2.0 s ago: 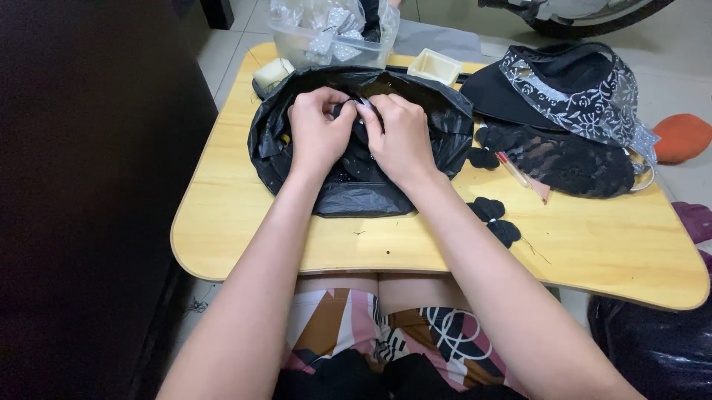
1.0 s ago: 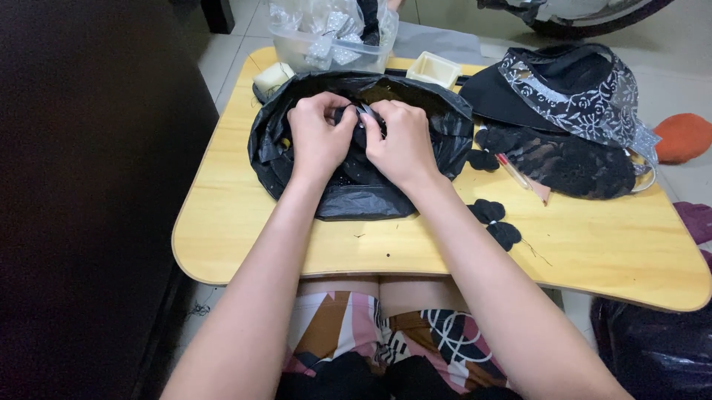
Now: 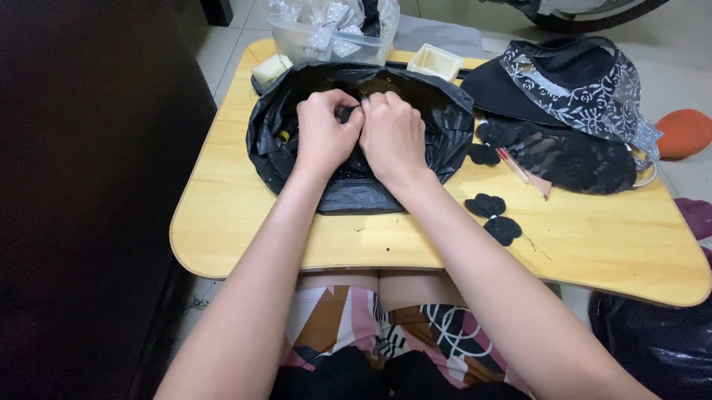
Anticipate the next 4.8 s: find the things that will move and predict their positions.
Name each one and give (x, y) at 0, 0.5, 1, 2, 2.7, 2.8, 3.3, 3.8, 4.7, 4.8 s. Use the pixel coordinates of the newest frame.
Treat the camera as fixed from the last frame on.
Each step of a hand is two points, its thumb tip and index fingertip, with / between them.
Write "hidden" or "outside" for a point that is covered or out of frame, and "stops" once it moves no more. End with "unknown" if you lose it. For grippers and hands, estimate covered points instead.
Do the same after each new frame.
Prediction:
metal thread snips: (373, 101) (391, 100) (370, 88) (367, 102) (360, 105) (360, 105) (376, 99) hidden hidden hidden
black bow with small rhinestone: (348, 113) (359, 104) (353, 114) (349, 111) (346, 113) (346, 113) (358, 107) (362, 104) (358, 109) (358, 109)
left hand: (359, 109)/(360, 105) (361, 102)/(362, 100) (346, 97)/(342, 94) (351, 104)/(358, 100) (349, 103)/(358, 106) (351, 103)/(357, 107) (352, 97)/(366, 96) (343, 88)/(351, 82) (363, 105)/(368, 95) (363, 104)/(366, 95)
right hand: (363, 100)/(373, 111) (373, 91)/(386, 93) (373, 89)/(370, 95) (362, 107)/(370, 96) (362, 113)/(365, 104) (362, 113)/(364, 107) (357, 94)/(364, 96) (375, 77)/(369, 91) (371, 95)/(374, 104) (373, 93)/(376, 101)

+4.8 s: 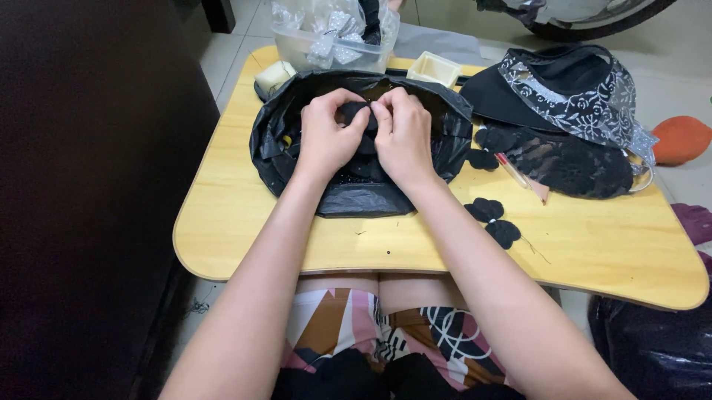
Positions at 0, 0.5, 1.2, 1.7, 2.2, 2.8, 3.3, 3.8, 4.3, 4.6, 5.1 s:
metal thread snips: hidden hidden (377, 119) (377, 121) (378, 116) (375, 116) (374, 113) (382, 120) (390, 127) (394, 131) (394, 131)
black bow with small rhinestone: (359, 114) (352, 115) (344, 112) (348, 112) (354, 112) (356, 114) (358, 113) (361, 112) (370, 108) (378, 106) (377, 104)
left hand: (364, 110)/(367, 101) (352, 108)/(362, 100) (348, 103)/(346, 102) (350, 106)/(350, 102) (356, 109)/(358, 100) (358, 112)/(358, 113) (359, 110)/(362, 108) (359, 112)/(351, 87) (373, 117)/(359, 102) (359, 99)/(364, 107) (371, 107)/(366, 106)
right hand: (375, 99)/(378, 107) (377, 121)/(387, 118) (366, 119)/(370, 116) (366, 120)/(367, 117) (366, 117)/(371, 114) (374, 115)/(377, 123) (372, 112)/(380, 123) (371, 100)/(372, 108) (392, 93)/(387, 97) (404, 85)/(400, 92) (394, 83)/(390, 92)

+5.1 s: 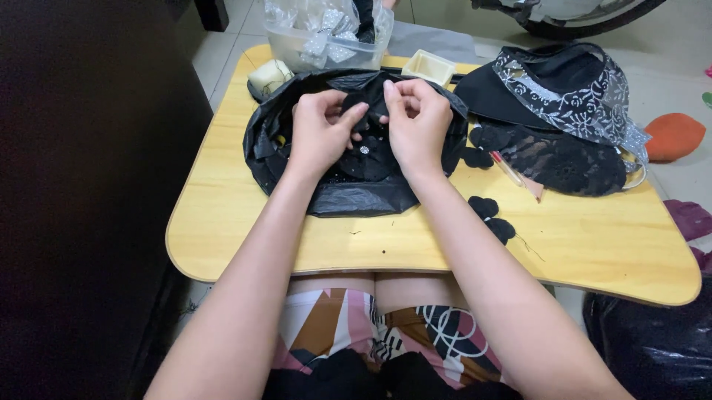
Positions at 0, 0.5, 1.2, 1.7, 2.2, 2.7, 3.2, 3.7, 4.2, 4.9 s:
black plastic bag of beads: (356, 144) (356, 144) (356, 144) (356, 144) (356, 144) (356, 144) (342, 152) (355, 152) (361, 143) (355, 141)
black bow with small rhinestone: (370, 103) (512, 141) (531, 154) (542, 151) (528, 158) stops
black bow with scalloped lobes: (489, 219) (489, 219) (489, 219) (508, 146) (482, 170) stops
left hand: (364, 106)/(359, 105) (392, 91)/(395, 93) (479, 145)/(494, 144) (502, 153)/(500, 131) (360, 112)/(370, 107) (351, 131)/(360, 129) (449, 204)/(439, 197) (308, 94)/(315, 90) (279, 149)/(256, 145) (354, 133)/(373, 120)
right hand: (387, 82)/(383, 91) (550, 80)/(540, 96) (559, 145)/(566, 141) (556, 149)/(563, 144) (540, 128)/(516, 131) (381, 139)/(378, 128) (425, 125)/(417, 122) (353, 157)/(350, 156) (305, 170)/(301, 166) (363, 160)/(372, 140)

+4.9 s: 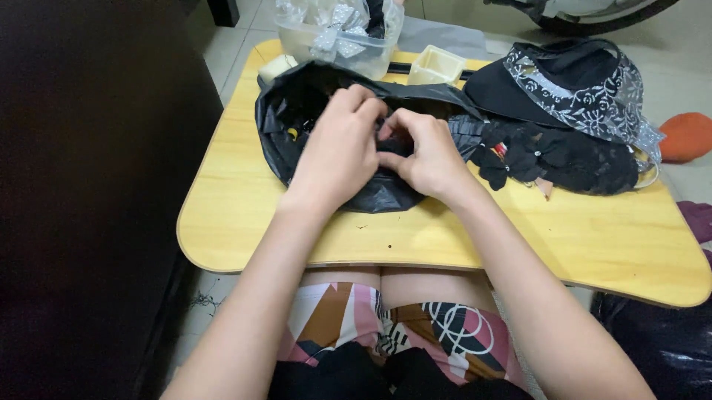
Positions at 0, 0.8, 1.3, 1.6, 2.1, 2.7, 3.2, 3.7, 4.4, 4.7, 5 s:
metal thread snips: hidden hidden hidden hidden hidden (383, 129) (379, 131) (371, 131) (371, 129) (370, 122) (367, 123)
black bow with large rhinestone: (389, 144) (362, 132) (353, 127) (365, 120) (350, 121) (342, 116) (342, 117) (338, 115) (340, 113) (344, 114) (345, 116)
left hand: (363, 129)/(382, 116) (346, 95)/(349, 114) (332, 93)/(335, 111) (390, 115)/(361, 103) (365, 123)/(367, 137) (353, 120)/(360, 133) (351, 118)/(360, 132) (342, 114)/(347, 124) (340, 115)/(344, 126) (349, 115)/(350, 124) (351, 117)/(350, 126)
right hand: (372, 156)/(381, 136) (378, 128)/(385, 138) (385, 127)/(377, 136) (395, 123)/(387, 131) (395, 120)/(400, 127) (375, 129)/(383, 137) (368, 128)/(376, 137) (365, 129)/(375, 133) (365, 127)/(374, 133) (366, 129)/(379, 135) (362, 133)/(378, 138)

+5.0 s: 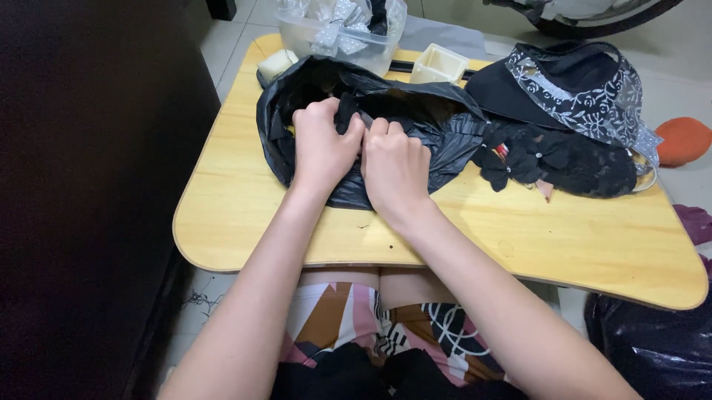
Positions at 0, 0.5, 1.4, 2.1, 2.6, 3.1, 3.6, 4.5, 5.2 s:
metal thread snips: (367, 120) (365, 122) hidden (392, 149) stops
black bow with large rhinestone: (346, 112) (341, 112) (353, 112) (388, 101) (487, 69) hidden hidden hidden hidden
black bow with rounded lobes: hidden hidden hidden hidden hidden hidden (386, 102) (379, 100) (450, 79)
left hand: (351, 114)/(350, 123) (343, 115)/(348, 130) (358, 111)/(368, 128) (355, 102)/(360, 103) (346, 95)/(354, 102) (339, 110)/(346, 96) (381, 111)/(380, 103) (359, 104)/(365, 110) (354, 98)/(366, 103)
right hand: (362, 131)/(378, 135) (358, 134)/(376, 135) (368, 109)/(366, 126) (415, 89)/(403, 102) (482, 83)/(477, 86) (344, 174)/(348, 150) (399, 80)/(392, 87) (366, 108)/(371, 116) (435, 82)/(433, 96)

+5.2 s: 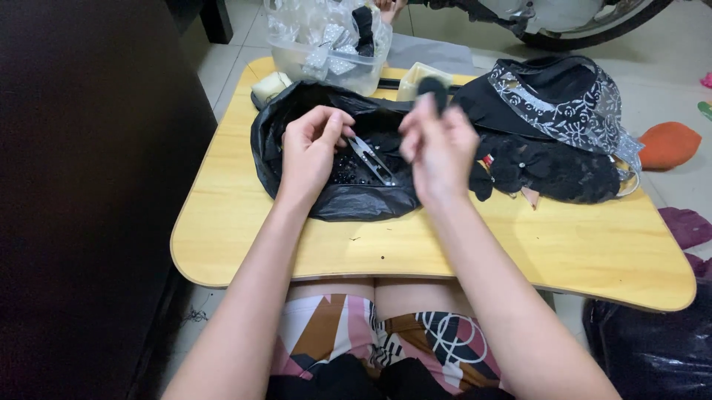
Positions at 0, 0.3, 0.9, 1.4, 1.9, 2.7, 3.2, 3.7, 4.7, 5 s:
black bow with pointed lobes: hidden hidden (374, 127) (365, 117) (368, 134) (378, 125) (384, 123) (430, 81) (605, 229) (605, 229)
left hand: (342, 115)/(354, 119) (326, 129)/(336, 90) (355, 131)/(348, 104) (350, 111)/(359, 100) (351, 127)/(357, 130) (352, 114)/(348, 105) (338, 108)/(348, 106) (337, 122)/(344, 116) (329, 135)/(318, 118) (334, 141)/(312, 115)
right hand: (418, 98)/(416, 111) (385, 134)/(378, 125) (386, 122)/(381, 114) (369, 129)/(374, 115) (393, 112)/(388, 115) (391, 111)/(387, 116) (400, 111)/(393, 119) (446, 91)/(438, 96) (377, 140)/(377, 134) (373, 146)/(374, 133)

